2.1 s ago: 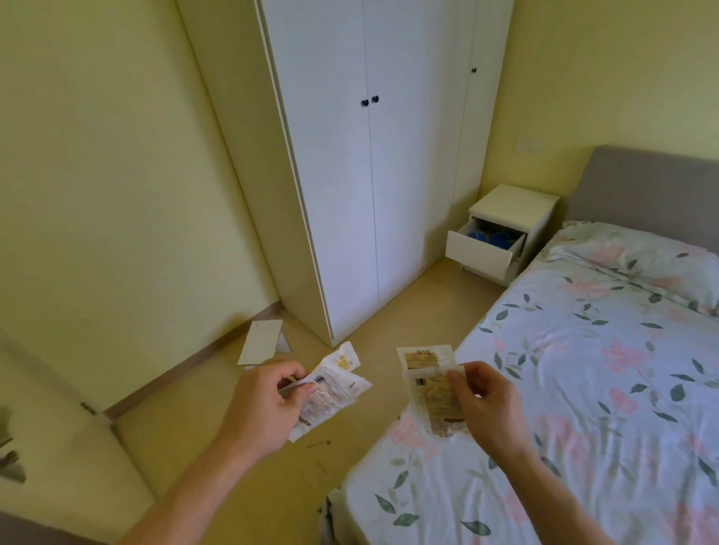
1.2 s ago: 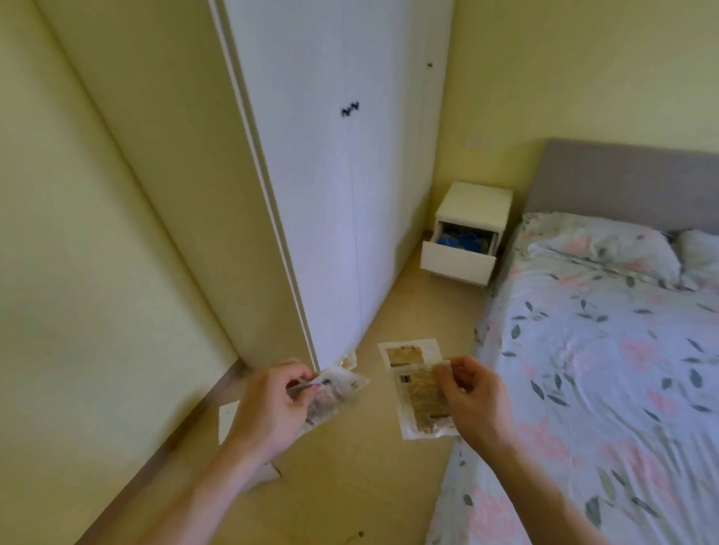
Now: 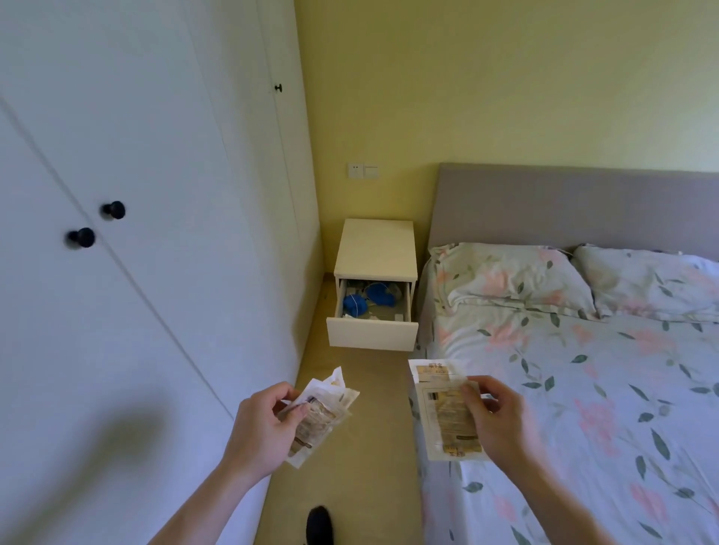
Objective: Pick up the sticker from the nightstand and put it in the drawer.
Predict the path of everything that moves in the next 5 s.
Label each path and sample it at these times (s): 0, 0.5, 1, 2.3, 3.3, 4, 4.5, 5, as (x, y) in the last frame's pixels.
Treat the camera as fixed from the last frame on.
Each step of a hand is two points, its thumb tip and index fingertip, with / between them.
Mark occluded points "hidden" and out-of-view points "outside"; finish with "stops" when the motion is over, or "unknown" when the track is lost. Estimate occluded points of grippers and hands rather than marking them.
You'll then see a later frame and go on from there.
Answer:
beige sticker packets: (447, 410) (411, 312) (407, 266) (375, 322) (348, 314) (352, 299) stops
stack of white sticker packets: (318, 417) (328, 301) (342, 264) (341, 289) (332, 294) (355, 291) (346, 301) (353, 300)
yellow sticker packet: hidden hidden hidden hidden hidden (363, 254) (370, 281) (366, 270)
left hand: (305, 403)/(305, 411) (324, 291)/(320, 295) (340, 258)/(336, 260) (336, 288)/(340, 285) (327, 294)/(330, 291) (350, 288)/(353, 289) (341, 298)/(342, 297) (347, 297)/(350, 296)
right hand: (467, 383)/(458, 387) (429, 301)/(420, 303) (416, 261)/(411, 261) (383, 319)/(381, 321) (356, 317)/(353, 310) (369, 293)/(364, 297) (378, 308)/(378, 312) (371, 299)/(370, 304)

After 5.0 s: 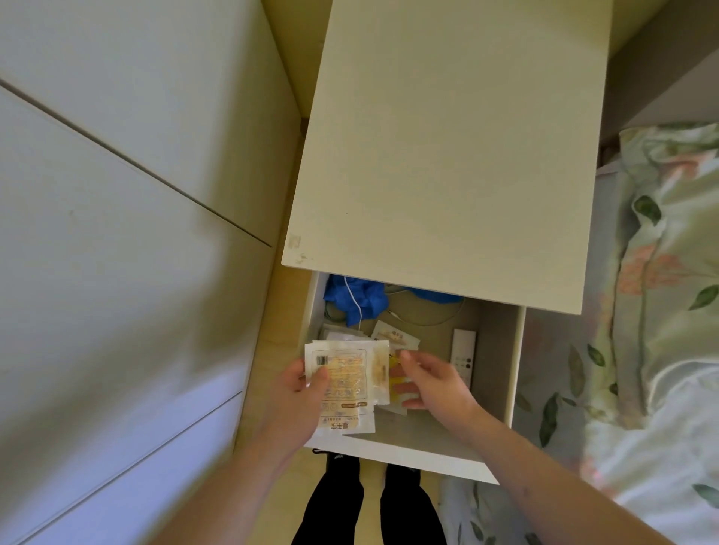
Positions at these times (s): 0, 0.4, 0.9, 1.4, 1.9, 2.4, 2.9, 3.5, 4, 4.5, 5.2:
stack of white sticker packets: (342, 387) (360, 374) (356, 365) (353, 367) (362, 365) outside hidden hidden hidden hidden hidden
white and beige sticker packet: (380, 372) (406, 361) (407, 382) (407, 379) (403, 379) outside hidden hidden hidden hidden hidden
left hand: (323, 366)/(333, 359) (346, 352)/(352, 350) (340, 360)/(346, 338) (330, 359)/(345, 327) (349, 380)/(361, 339) outside unknown
right hand: (401, 355)/(395, 354) (431, 350)/(427, 345) (417, 362)/(405, 350) (423, 381)/(420, 342) (417, 396)/(424, 349) outside unknown

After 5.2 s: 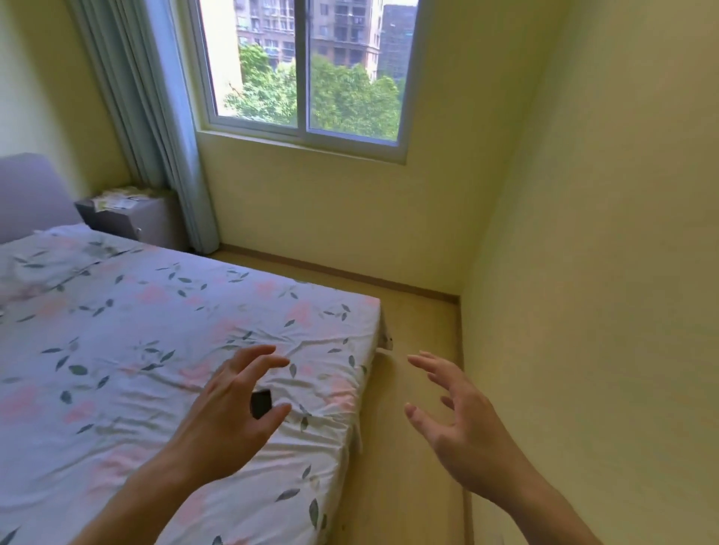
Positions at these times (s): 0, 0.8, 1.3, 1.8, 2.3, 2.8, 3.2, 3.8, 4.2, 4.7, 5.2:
left hand: (292, 408)/(291, 363) (414, 215)/(410, 197) (384, 185)/(375, 172) (387, 158)/(380, 149) (357, 148)/(349, 141) (303, 140)/(293, 133) (254, 128)/(245, 122) (196, 128)/(186, 124) (164, 135)/(154, 133) (125, 159)/(119, 161) (126, 192)/(118, 193)
right hand: (404, 405)/(407, 353) (450, 214)/(451, 195) (418, 168)/(413, 154) (405, 155)/(401, 143) (375, 140)/(369, 130) (317, 130)/(308, 122) (268, 123)/(261, 115) (212, 126)/(204, 120) (178, 128)/(170, 125) (141, 147)/(134, 144) (126, 174)/(128, 173)

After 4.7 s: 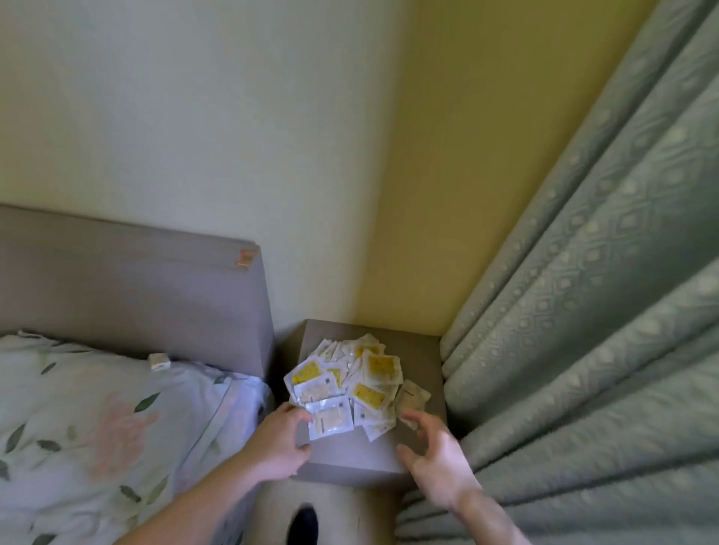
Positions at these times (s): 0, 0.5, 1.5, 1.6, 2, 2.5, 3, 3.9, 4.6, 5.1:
bunch of white sticker packets: (327, 414) (327, 414) (327, 414) (327, 414) (328, 417) (320, 394) (318, 398) (332, 413) (320, 425) (264, 513)
yellow cartoon sticker packets: (382, 367) (382, 367) (397, 377) (398, 387) (399, 394) (389, 390) (388, 392) (393, 408) (397, 423) (364, 439)
left hand: (314, 446)/(315, 420) (328, 419)/(326, 396) (323, 434)/(336, 400) (324, 436)/(334, 400) (327, 450)/(326, 422) (317, 399)/(313, 383) (317, 404)/(304, 385) (332, 423)/(322, 411) (309, 429)/(307, 436) (250, 528)/(256, 508)
right hand: (401, 454)/(401, 417) (386, 372)/(398, 367) (412, 375)/(407, 382) (413, 385)/(406, 386) (401, 407)/(403, 396) (393, 390)/(397, 387) (386, 394)/(391, 391) (390, 413)/(393, 409) (401, 430)/(411, 435) (366, 445)/(370, 424)

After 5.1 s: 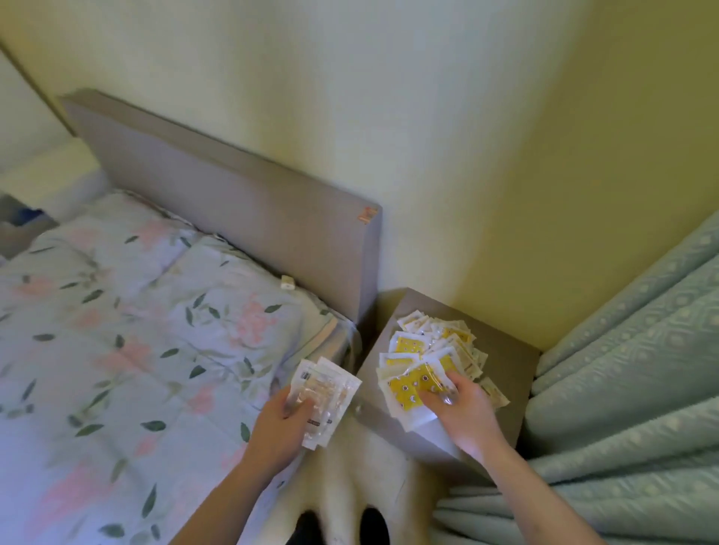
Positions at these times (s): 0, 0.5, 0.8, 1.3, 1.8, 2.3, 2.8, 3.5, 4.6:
bunch of white sticker packets: (322, 400) outside outside hidden hidden hidden hidden hidden hidden
yellow cartoon sticker packets: (417, 389) outside outside hidden hidden hidden hidden hidden hidden
left hand: (311, 403)/(318, 393) outside outside unknown
right hand: (415, 390)/(426, 380) outside outside unknown

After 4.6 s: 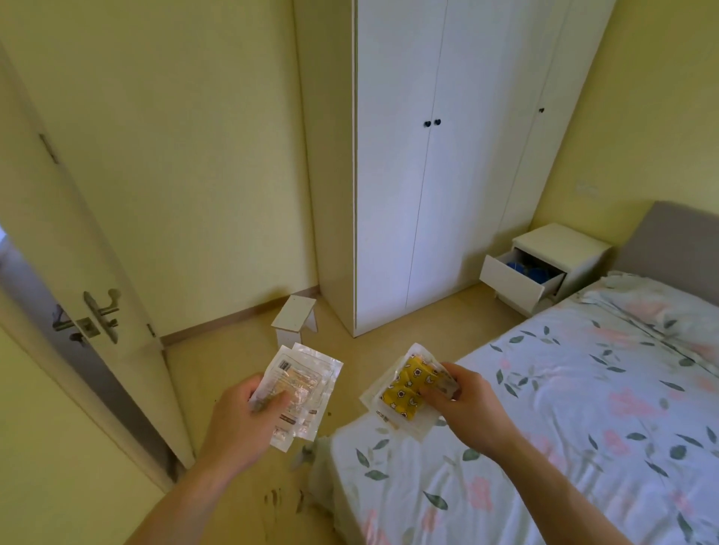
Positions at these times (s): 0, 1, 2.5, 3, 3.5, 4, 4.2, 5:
bunch of white sticker packets: (298, 392) (297, 223) (474, 196) (495, 200) (514, 213) (510, 236) (510, 245) (509, 264)
yellow cartoon sticker packets: (411, 389) (355, 248) (515, 213) (534, 207) (554, 219) (541, 251) (529, 264) (525, 277)
left hand: (288, 394)/(293, 382) (293, 222)/(297, 219) (472, 193)/(474, 195) (493, 198)/(496, 197) (513, 211)/(514, 213) (510, 233)/(509, 235) (509, 243)/(509, 244) (507, 264)/(506, 263)
right hand: (424, 385)/(422, 389) (360, 245)/(363, 244) (520, 214)/(520, 210) (538, 207)/(539, 205) (557, 218)/(560, 218) (546, 250)/(547, 252) (534, 264)/(535, 264) (531, 277)/(531, 278)

